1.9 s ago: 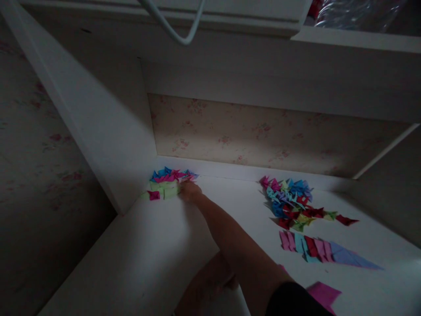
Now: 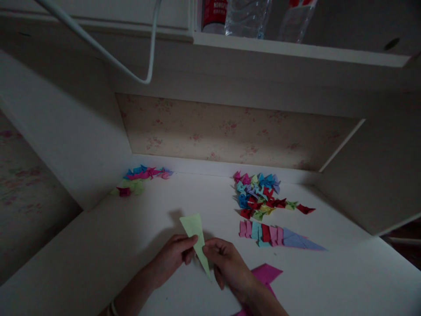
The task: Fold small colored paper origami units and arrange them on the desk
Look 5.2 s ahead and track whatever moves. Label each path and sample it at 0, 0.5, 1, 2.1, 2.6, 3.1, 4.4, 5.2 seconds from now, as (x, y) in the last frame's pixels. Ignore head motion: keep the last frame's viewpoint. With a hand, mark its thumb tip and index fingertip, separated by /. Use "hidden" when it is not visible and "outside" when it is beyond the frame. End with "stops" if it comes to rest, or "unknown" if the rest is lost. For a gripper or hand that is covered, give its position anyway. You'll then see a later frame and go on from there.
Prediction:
light green folded paper triangle: (195, 235) (193, 232) (193, 232) (302, 240) (302, 241) (307, 244) stops
left hand: (198, 237)/(191, 255) (198, 236)/(187, 255) (199, 239)/(193, 251) (201, 240)/(203, 243) (201, 240)/(203, 242) (201, 241)/(204, 244) (197, 240)/(198, 242) (199, 241)/(198, 244)
right hand: (205, 246)/(201, 254) (204, 248)/(202, 249) (206, 243)/(202, 247) (317, 237)/(312, 240) (313, 239)/(311, 241) (318, 235)/(316, 235) (191, 236)/(188, 251) (191, 237)/(188, 252)

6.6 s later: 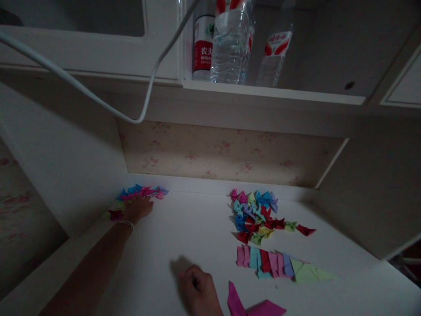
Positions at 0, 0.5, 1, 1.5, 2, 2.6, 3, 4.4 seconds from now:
small magenta origami crane: (145, 192) (151, 198) (158, 206) (189, 265) (182, 267) (184, 269) (186, 252) (188, 256)
right hand: (181, 271)/(184, 289) (181, 271)/(185, 288) (183, 268)/(184, 285) (200, 256)/(187, 258) (192, 263)/(184, 265) (191, 266)/(185, 270) (180, 279)/(183, 253) (201, 257)/(190, 261)

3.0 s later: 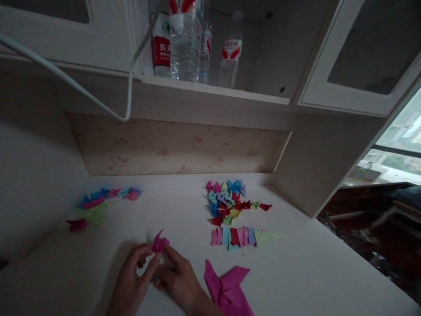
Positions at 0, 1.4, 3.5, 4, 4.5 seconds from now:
small magenta origami crane: (159, 243) (162, 246) (246, 203) (246, 203) (244, 200)
left hand: (158, 258)/(153, 257) (159, 247)/(159, 247) (244, 196)/(243, 196) (242, 195)/(241, 197) (244, 199)/(246, 200)
right hand: (155, 269)/(158, 247) (176, 246)/(165, 253) unknown

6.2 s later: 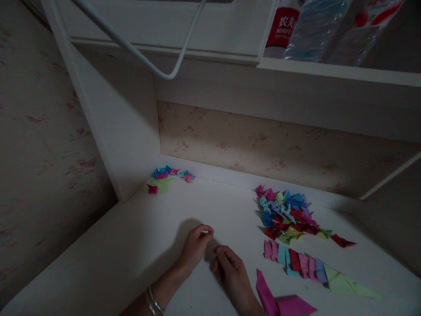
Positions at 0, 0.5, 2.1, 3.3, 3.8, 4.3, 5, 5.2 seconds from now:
small magenta origami boat: (153, 189) (153, 189) (153, 189) (149, 191) (156, 192) (223, 221) (228, 248) (227, 249)
right hand: (218, 248)/(213, 259) (217, 249)/(212, 258) (148, 212)/(147, 202) (150, 203)/(150, 197) (158, 197)/(157, 194) (232, 227)/(228, 221) (242, 252)/(239, 248) (241, 252)/(238, 247)

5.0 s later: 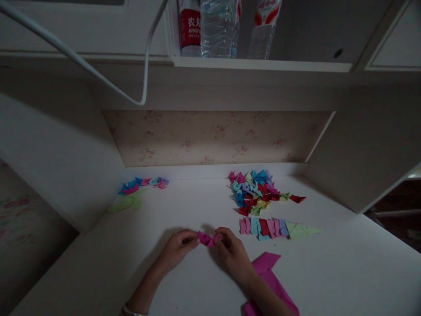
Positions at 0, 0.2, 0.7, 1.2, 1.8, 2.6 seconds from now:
right hand: (216, 239)/(215, 235) (216, 238)/(214, 235) (216, 237)/(215, 236) (217, 236)/(215, 238) (219, 235)/(218, 235) (216, 238)/(213, 245)

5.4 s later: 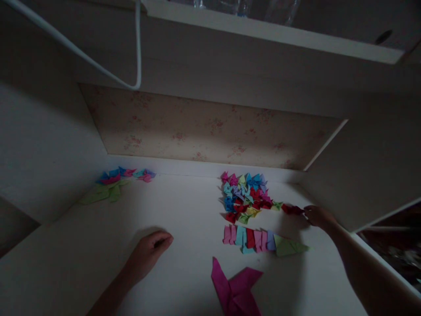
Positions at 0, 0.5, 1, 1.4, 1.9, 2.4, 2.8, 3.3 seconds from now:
small magenta origami boat: hidden hidden (298, 212) (306, 216) stops

